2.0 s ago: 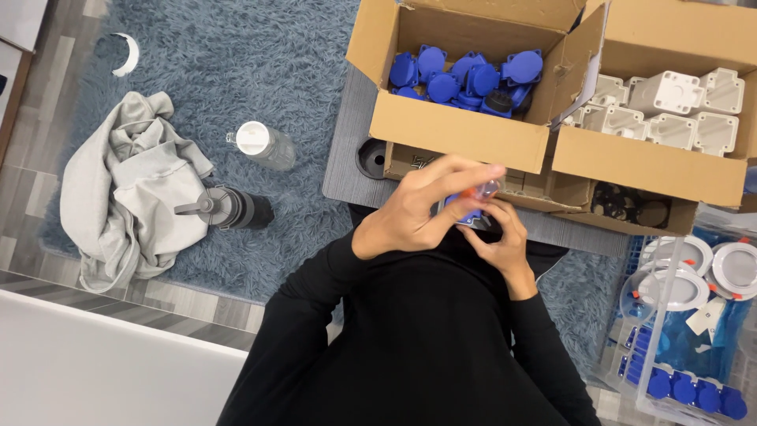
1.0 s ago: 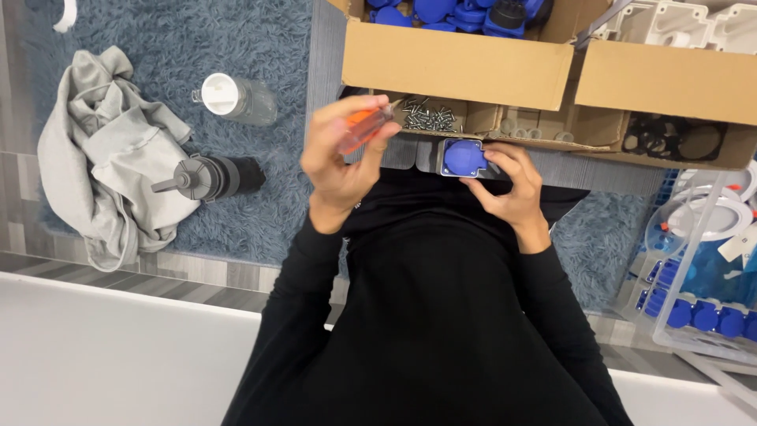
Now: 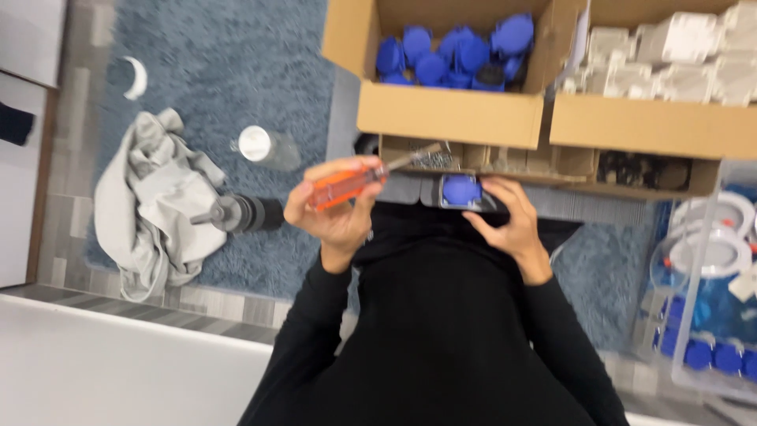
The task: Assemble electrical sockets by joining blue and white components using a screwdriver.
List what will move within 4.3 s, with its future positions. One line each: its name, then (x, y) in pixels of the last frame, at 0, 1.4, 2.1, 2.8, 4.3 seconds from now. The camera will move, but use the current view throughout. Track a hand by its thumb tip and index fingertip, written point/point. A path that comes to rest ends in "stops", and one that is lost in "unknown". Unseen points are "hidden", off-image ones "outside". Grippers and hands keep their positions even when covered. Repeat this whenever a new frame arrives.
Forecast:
orange-handled screwdriver: (357, 181) (375, 195) (354, 194) (414, 180) (472, 177)
small metal screw: (438, 147) (493, 206) (448, 191) hidden hidden
left hand: (381, 186)/(307, 183) (390, 203)/(316, 167) (378, 205)/(293, 171) (437, 189)/(399, 152) (485, 192)/(492, 156)
right hand: (466, 213)/(485, 183) (499, 206)/(504, 201) (458, 215)/(469, 204) (451, 212)/(456, 213) (453, 212)/(458, 211)

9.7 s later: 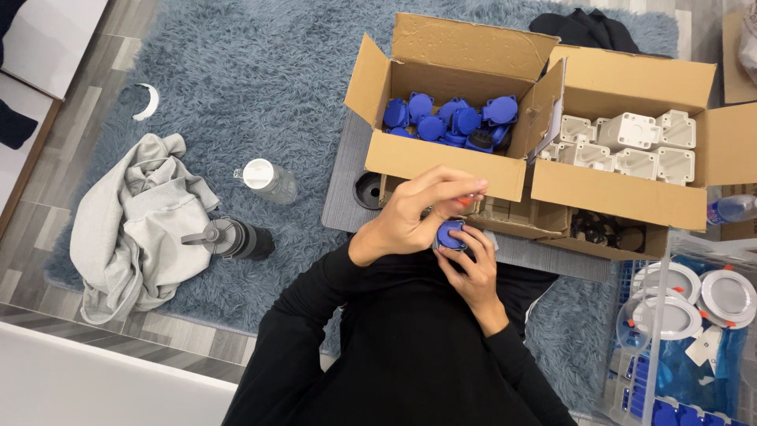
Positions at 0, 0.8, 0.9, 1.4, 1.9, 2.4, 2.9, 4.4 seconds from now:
left hand: (468, 204)/(488, 185) (472, 217)/(485, 188) (474, 217)/(483, 189) (475, 214)/(480, 186) (456, 202)/(484, 182) (457, 198)/(486, 181) (454, 198)/(481, 179) (474, 212)/(480, 179)

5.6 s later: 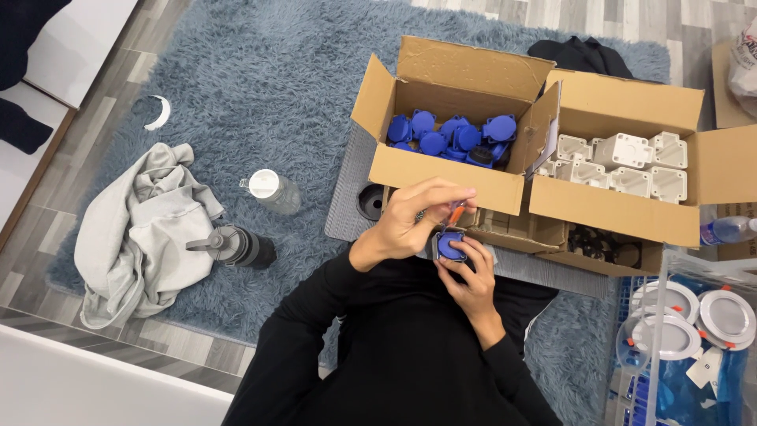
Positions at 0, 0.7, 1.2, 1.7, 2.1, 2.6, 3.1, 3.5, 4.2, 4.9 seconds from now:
orange-handled screwdriver: (457, 213) (445, 203) (442, 192) (448, 316) (445, 309) (436, 292) stops
blue and white assembled socket: (451, 245) (448, 246) (448, 246) (449, 247) (452, 249) (453, 260) (448, 268) (444, 271) (447, 272) (454, 273)
left hand: (454, 207)/(476, 192) (451, 217)/(457, 180) (454, 209)/(449, 161) (446, 315)/(470, 320) (441, 307)/(457, 318) (428, 300)/(443, 284) (417, 257)/(431, 242) (428, 259)/(442, 244) (441, 283)/(448, 246) (444, 305)/(454, 244)
right hand: (436, 258)/(441, 259) (434, 260)/(439, 259) (433, 260)/(439, 260) (440, 263)/(450, 265) (438, 263)/(464, 242) (443, 270)/(469, 243) (446, 283)/(461, 264) (438, 294)/(453, 271) (446, 293)/(461, 257) (462, 285)/(471, 253)

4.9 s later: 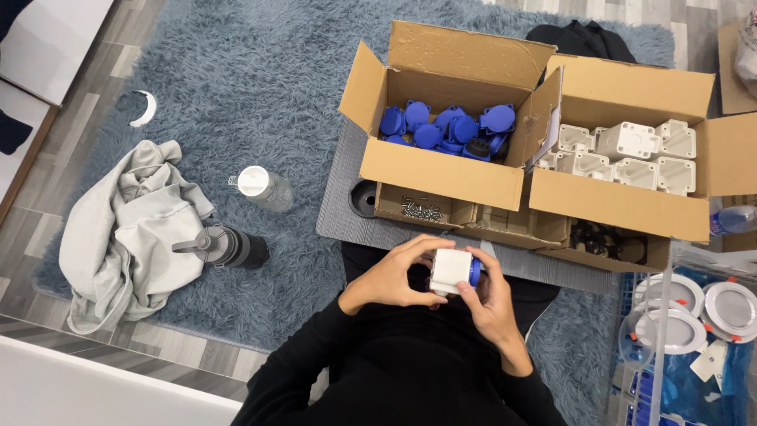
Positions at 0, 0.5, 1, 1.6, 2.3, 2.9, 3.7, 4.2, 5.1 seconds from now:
blue and white assembled socket: (454, 271) (449, 272) (453, 271) (455, 270) (594, 279) (685, 391) (681, 401) (668, 389) (668, 389)
left hand: (445, 305)/(455, 243) (443, 281)/(451, 248) (448, 297)/(454, 254) (445, 277)/(457, 246) (458, 280)/(466, 260) (466, 287)/(475, 287) (481, 270)/(495, 250) (438, 128)/(435, 95) (410, 130)/(431, 114)
right hand: (463, 283)/(472, 250) (449, 293)/(452, 269) (459, 282)/(467, 247) (452, 292)/(451, 288) (587, 297)/(620, 284) (671, 378)/(688, 372) (684, 372)/(691, 369) (699, 290)/(688, 269) (576, 227)/(605, 251)

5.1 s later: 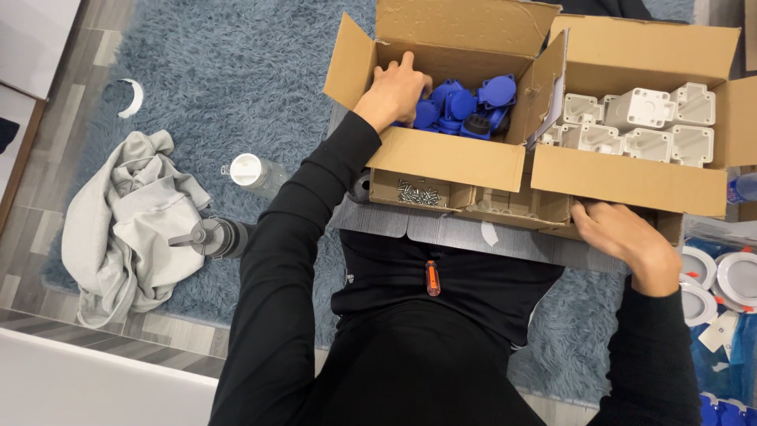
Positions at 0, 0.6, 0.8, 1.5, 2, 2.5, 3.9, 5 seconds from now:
blue socket cover with black insert: (423, 114) (421, 107) (418, 101) (427, 233) (445, 243) (440, 232) (448, 230) (457, 243)
black rubber gasket: hidden hidden hidden (612, 223) (533, 240) (487, 251) (460, 245) (456, 245)
left hand: (403, 109)/(425, 92) (398, 96)/(413, 94) (394, 102)/(405, 95) (438, 261)/(439, 226) (455, 264)/(458, 238) (454, 250)/(459, 228) (448, 258)/(454, 254) (444, 251)/(450, 251)
right hand: (577, 207)/(607, 231) (581, 216)/(580, 212) (587, 215)/(574, 212) (622, 230)/(628, 223) (550, 254)/(555, 235) (503, 257)/(505, 233) (466, 259)/(474, 254) (464, 253)/(466, 252)

